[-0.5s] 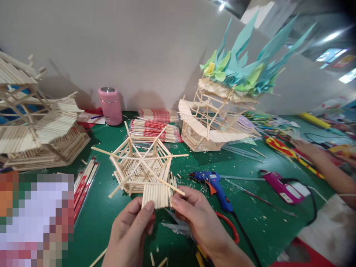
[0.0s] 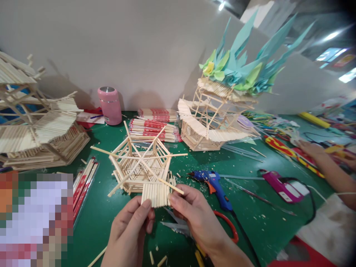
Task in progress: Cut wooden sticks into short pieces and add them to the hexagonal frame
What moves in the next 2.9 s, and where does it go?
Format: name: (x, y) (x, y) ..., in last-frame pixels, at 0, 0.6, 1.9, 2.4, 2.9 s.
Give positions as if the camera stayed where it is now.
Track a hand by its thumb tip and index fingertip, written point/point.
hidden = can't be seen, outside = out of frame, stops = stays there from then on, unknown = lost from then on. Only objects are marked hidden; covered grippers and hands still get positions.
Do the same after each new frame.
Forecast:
long wooden stick: (97, 257) (97, 257) (97, 257) (97, 257) (122, 256)
right hand: (168, 195)/(175, 206) (169, 196)/(177, 208) (191, 211)/(190, 219) (194, 242)/(189, 233) (189, 253)/(185, 246)

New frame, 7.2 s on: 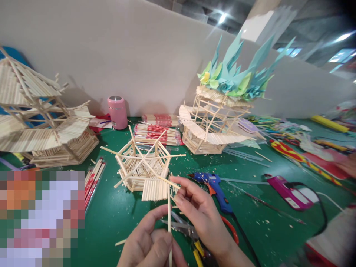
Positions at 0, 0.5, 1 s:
right hand: (175, 195)/(169, 181) (174, 196)/(169, 182) (169, 198)/(171, 205)

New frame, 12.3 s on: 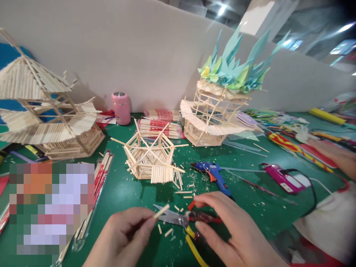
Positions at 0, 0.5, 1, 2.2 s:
long wooden stick: (155, 217) (124, 227) (94, 237) (114, 225)

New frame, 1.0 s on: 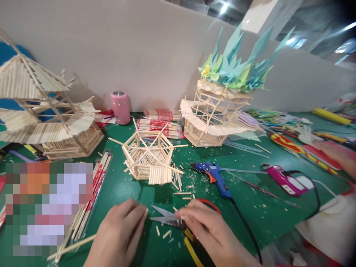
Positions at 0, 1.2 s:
long wooden stick: (89, 240) (110, 227)
left hand: (143, 220)/(147, 225) (164, 205)/(163, 222)
right hand: (186, 218)/(175, 225) (217, 183)/(219, 175)

